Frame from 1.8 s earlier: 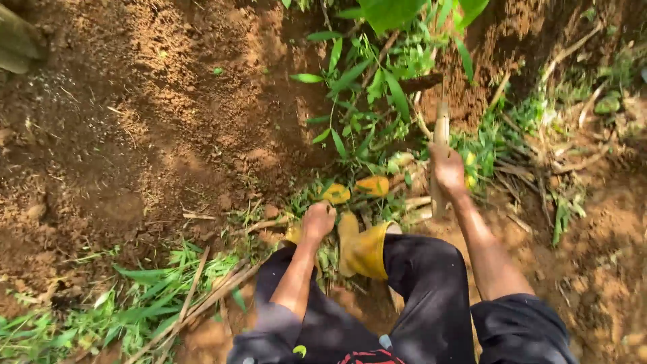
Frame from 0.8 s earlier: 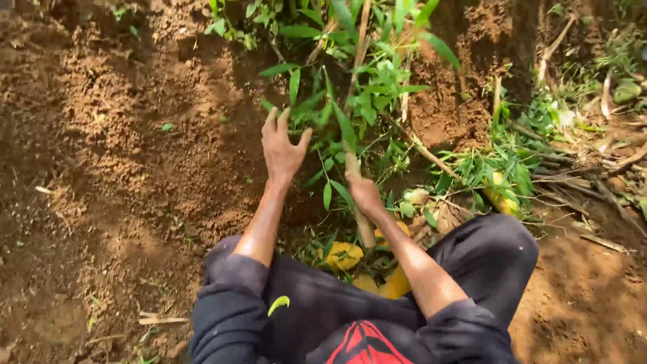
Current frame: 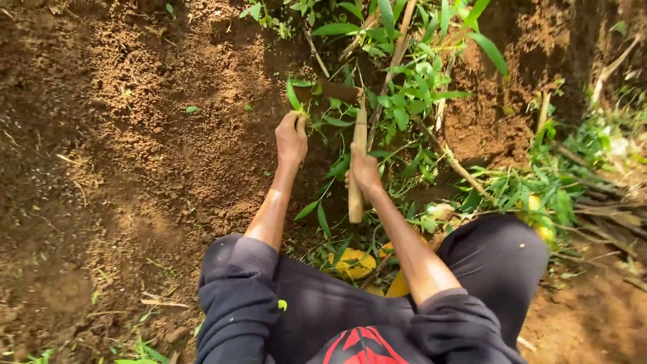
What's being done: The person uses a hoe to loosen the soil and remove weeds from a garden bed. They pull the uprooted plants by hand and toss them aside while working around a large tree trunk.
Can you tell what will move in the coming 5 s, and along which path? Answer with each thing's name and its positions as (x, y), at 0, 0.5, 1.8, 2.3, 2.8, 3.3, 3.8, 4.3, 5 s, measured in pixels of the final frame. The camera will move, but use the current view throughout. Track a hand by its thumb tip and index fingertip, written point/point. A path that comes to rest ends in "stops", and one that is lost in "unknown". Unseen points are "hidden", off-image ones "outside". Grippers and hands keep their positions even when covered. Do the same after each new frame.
hand hoe with wooden handle: (360, 136) (382, 112) (369, 166) (363, 192) (373, 129) (406, 76) (372, 141) (408, 107) (437, 95)
left hand: (302, 118)/(305, 120) (298, 134)/(295, 134) (336, 189)/(332, 190) (323, 196)/(319, 194) (327, 194)/(326, 165) (358, 185)/(351, 155) (361, 138)/(345, 124) (351, 122)/(331, 121) (352, 156)/(344, 160)
right hand: (351, 147)/(348, 167) (370, 125)/(360, 141) (358, 179)/(359, 191) (349, 207)/(353, 220) (360, 133)/(363, 149) (399, 74)/(394, 91) (361, 147)/(364, 160) (394, 109)/(389, 125) (425, 103)/(419, 114)

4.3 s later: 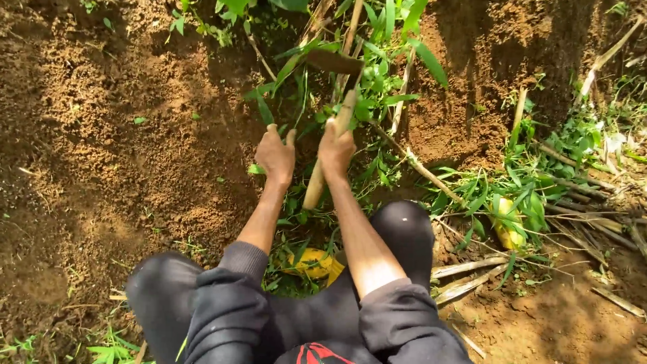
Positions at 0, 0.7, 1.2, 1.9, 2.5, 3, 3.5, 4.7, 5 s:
hand hoe with wooden handle: (342, 119) (367, 109) (374, 145) (417, 115) (338, 91) (347, 142) (330, 62) (293, 98) (315, 144)
long dry brown stalk: (350, 40) (350, 40) (333, 81) (378, 223) (314, 224) stops
left hand: (294, 131)/(275, 130) (293, 166)/(290, 169) (323, 169)/(306, 140) (366, 225)/(366, 205) (273, 150)/(272, 137) (285, 98)/(278, 78) (280, 107)/(281, 101) (269, 127)/(261, 132) (255, 114)/(248, 113)
right hand: (323, 123)/(327, 136) (353, 117)/(353, 126) (357, 154)/(363, 164) (401, 116)/(399, 129) (328, 82)/(332, 96) (333, 155)/(342, 162) (319, 64)/(326, 74) (282, 104)/(290, 116) (303, 150)/(311, 162)

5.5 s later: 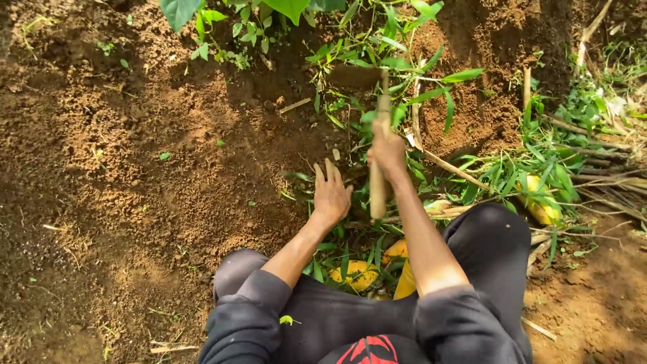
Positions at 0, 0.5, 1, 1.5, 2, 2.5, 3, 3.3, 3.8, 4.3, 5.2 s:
hand hoe with wooden handle: (383, 123) (370, 187) (333, 187) (343, 190) (335, 183) (385, 210) (398, 171) (388, 171) (380, 192) (375, 178) (357, 175)
left hand: (354, 187)/(334, 168) (307, 168)/(289, 158) (295, 178)/(291, 176) (297, 185)/(294, 191) (248, 188)/(253, 187) (271, 188)/(280, 187) (334, 180)/(336, 162) (326, 174)/(327, 178) (334, 216)/(328, 203) (345, 191)/(343, 184) (308, 143)/(306, 138)
right hand: (373, 127)/(369, 141) (361, 188)/(360, 206) (327, 190)/(331, 206) (335, 200)/(343, 214) (335, 207)/(341, 202) (391, 222)/(399, 217) (386, 184)/(390, 184) (379, 185)/(383, 188) (376, 202)/(379, 204) (367, 183)/(370, 183) (350, 197)/(358, 195)

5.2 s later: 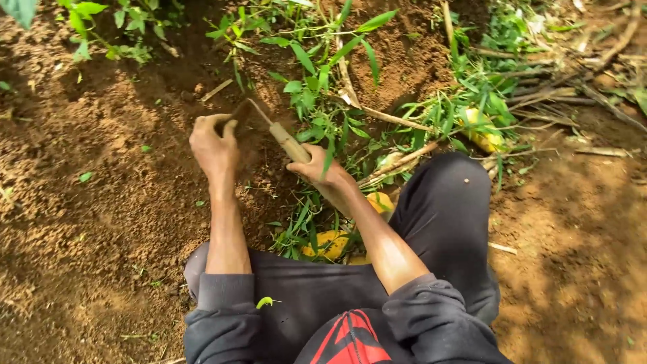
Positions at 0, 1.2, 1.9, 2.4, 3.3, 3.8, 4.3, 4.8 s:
hand hoe with wooden handle: (290, 145) (296, 32) (301, 37) (317, 27) (311, 52) (304, 68) (308, 75) (355, 82)
left hand: (233, 125)/(228, 120) (251, 115)/(249, 105) (259, 136)/(251, 129) (266, 73)/(245, 71) (258, 83)/(260, 88) (255, 87)/(247, 87) (245, 93)/(241, 87) (250, 119)/(238, 109)
right hand: (288, 169)/(297, 165) (288, 62)/(294, 73) (308, 72)/(319, 72) (322, 57)/(327, 63) (329, 85)/(331, 78) (312, 100)/(327, 101) (324, 106)/(331, 108) (370, 107)/(372, 99)

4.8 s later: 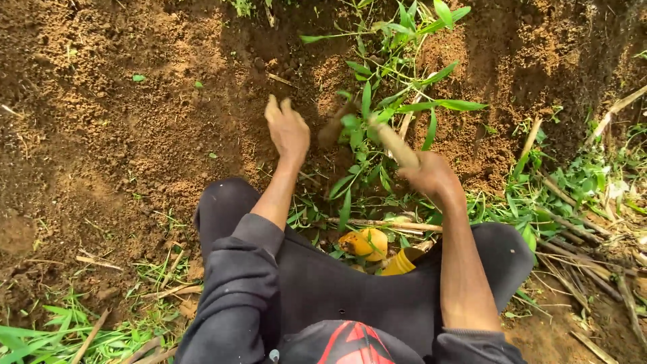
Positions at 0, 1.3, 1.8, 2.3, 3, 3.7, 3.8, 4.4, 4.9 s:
hand hoe with wooden handle: (396, 147) (461, 85) (408, 140) (428, 124) (454, 129) (399, 107) (399, 116) (441, 128) (420, 172)
leafy green weed clump: (379, 121) (379, 121) (385, 135) (383, 141) (374, 166) (391, 166) (400, 172) (400, 172) (372, 201)
left hand: (292, 116)/(288, 102) (347, 143)/(348, 142) (379, 121)/(351, 104) (360, 135)/(358, 134) (338, 159)/(328, 161) (342, 158)/(337, 158) (333, 136)/(333, 135) (380, 157)/(374, 130) (368, 219)/(361, 216)
right hand: (394, 178)/(402, 170) (432, 102)/(433, 105) (394, 167)/(404, 172) (411, 154)/(411, 159) (445, 161)/(459, 161) (385, 136)/(392, 141) (391, 147)/(399, 149) (420, 147)/(423, 153) (405, 192)/(413, 200)

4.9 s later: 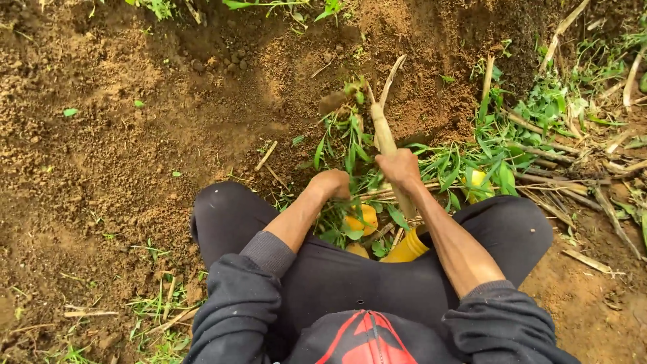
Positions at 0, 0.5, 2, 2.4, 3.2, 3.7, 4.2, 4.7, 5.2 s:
hand hoe with wooden handle: (383, 136) (379, 103) (346, 141) (370, 69) (349, 59) (409, 26) (357, 6) outside (379, 3)
leafy green weed clump: (344, 177) (335, 202) (340, 214) (334, 204) (345, 170) stops
branching weed with narrow leaves: (308, 8) (308, 8) (308, 8) (308, 8) (308, 8) (308, 8) (308, 8) outside outside
left hand: (347, 196)/(340, 195) (319, 147)/(317, 130) (347, 216)/(335, 203) (333, 183)/(327, 186) (308, 52)/(302, 47) (350, 49)/(349, 46) (325, 2)/outside (312, 20)/(296, 21) (302, 7)/(305, 17)
right hand: (373, 160)/(384, 166) (362, 117)/(367, 124) (362, 166)/(370, 157) (358, 99)/(367, 100) (347, 85)/(352, 89) (390, 45)/(392, 57) (336, 22)/(348, 37) (358, 3)/(362, 14) (362, 28)/(366, 37)

